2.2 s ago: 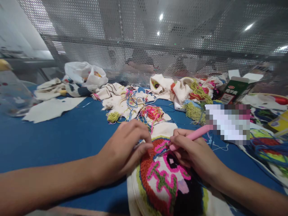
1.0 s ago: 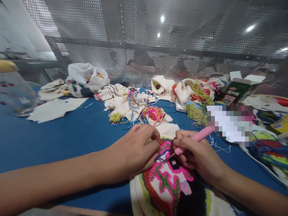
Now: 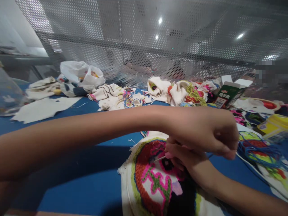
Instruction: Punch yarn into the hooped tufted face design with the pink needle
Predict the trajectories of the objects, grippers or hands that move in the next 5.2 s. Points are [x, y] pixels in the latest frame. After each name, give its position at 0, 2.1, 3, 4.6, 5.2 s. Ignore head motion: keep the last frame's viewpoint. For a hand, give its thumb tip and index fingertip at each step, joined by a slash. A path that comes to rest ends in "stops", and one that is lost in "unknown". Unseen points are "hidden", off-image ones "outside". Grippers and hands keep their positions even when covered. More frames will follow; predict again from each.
pink punch needle: hidden [189, 151] [198, 151] hidden [185, 185]
embroidery hoop with tufted face design: hidden [165, 181] [167, 176] [164, 176] [169, 174]
left hand: [230, 153]/[230, 167] [206, 129]/[203, 126] [150, 147]/[150, 153] [150, 152]/[156, 141] [160, 156]/[165, 145]

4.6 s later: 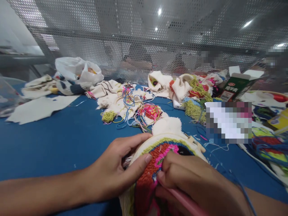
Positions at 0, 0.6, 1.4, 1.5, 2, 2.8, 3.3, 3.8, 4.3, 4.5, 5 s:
pink punch needle: hidden [195, 193] [199, 172] [200, 171] [205, 179] [205, 176] [207, 181] [207, 179] [193, 166] [190, 164] [194, 172]
embroidery hoop with tufted face design: [170, 181] [175, 180] [183, 206] [182, 204] [182, 203] [183, 200] [185, 200] [184, 196] [177, 185] stops
left hand: [153, 155]/[159, 141] [165, 160]/[170, 146] [168, 151]/[170, 154] [168, 150]/[170, 154] [170, 150]/[175, 150] [170, 148]/[174, 151] [170, 148]/[175, 153] [172, 150]/[175, 151] [167, 146]/[169, 143] [166, 146]/[171, 141] [160, 142]/[168, 137]

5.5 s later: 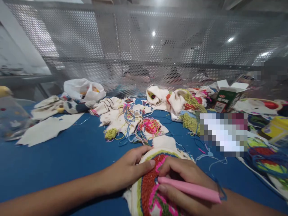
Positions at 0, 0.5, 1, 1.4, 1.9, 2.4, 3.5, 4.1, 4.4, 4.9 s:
pink punch needle: [188, 188] [189, 181] [193, 202] [204, 202] [195, 197] [200, 191] [210, 196] [194, 204] [199, 207] [193, 215]
embroidery hoop with tufted face design: [171, 192] [170, 189] [174, 193] [175, 196] [168, 192] [170, 195] [169, 195] [172, 200] [170, 201] [173, 201]
left hand: [159, 161]/[163, 156] [163, 153]/[162, 156] [171, 171]/[169, 162] [169, 167]/[174, 163] [164, 163]/[169, 162] [164, 163]/[167, 166] [164, 164]/[169, 158] [166, 165]/[171, 158] stops
right hand: [160, 184]/[164, 186] [162, 184]/[170, 181] [171, 191]/[178, 195] [168, 194]/[178, 196] [162, 186]/[172, 192] [166, 184]/[178, 194] [170, 185]/[182, 195] [162, 196]/[170, 195] [162, 195]/[170, 195] [165, 193]/[169, 196]

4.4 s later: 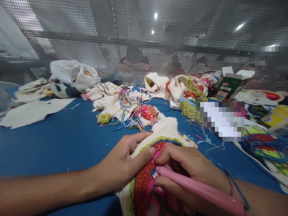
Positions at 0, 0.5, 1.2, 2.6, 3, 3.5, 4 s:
pink punch needle: [197, 188] [189, 196] [222, 184] [201, 196] [226, 192] [234, 188] [219, 196]
left hand: [162, 148]/[169, 141] [162, 149]/[169, 141] [160, 147]/[166, 141] [161, 153]/[168, 140] [162, 150]/[169, 142] [161, 150]/[168, 141] [161, 154]/[167, 142]
right hand: [157, 177]/[165, 177] [161, 174]/[164, 177] [175, 177]/[187, 180] [161, 178]/[168, 182] [172, 175]/[187, 184] [178, 169]/[194, 183] [166, 179]/[175, 183]

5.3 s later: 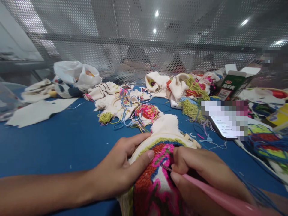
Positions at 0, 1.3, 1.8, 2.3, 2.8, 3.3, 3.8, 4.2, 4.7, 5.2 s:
pink punch needle: [216, 195] [198, 178] [206, 183] [221, 186] [202, 193] [221, 190] [192, 187] [215, 196] [200, 189] [215, 195]
embroidery hoop with tufted face design: [166, 182] [168, 183] [163, 179] [162, 176] [161, 177] stops
left hand: [159, 150]/[165, 143] [157, 144]/[164, 142] [154, 147]/[163, 138] [157, 147]/[163, 137] [155, 150]/[163, 140] [156, 148]/[163, 138] [156, 149]/[162, 141] [155, 150]/[160, 140] [156, 150]/[161, 141] [154, 154]/[157, 140]

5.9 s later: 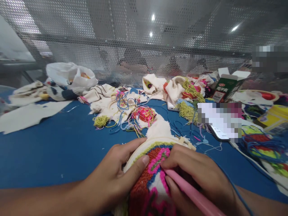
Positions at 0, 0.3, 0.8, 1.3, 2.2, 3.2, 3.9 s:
pink punch needle: [191, 193] [215, 192] [229, 194] [229, 193] [224, 186] [222, 189] [190, 169]
embroidery hoop with tufted face design: [161, 186] [162, 187] [162, 187] [161, 186] [161, 186] [161, 187] [167, 185]
right hand: [171, 173]/[164, 174] [175, 167]/[188, 185] [184, 162]/[206, 189] [189, 164]/[212, 198] [177, 162]/[192, 187] [165, 177]/[178, 196] [180, 174]/[174, 165]

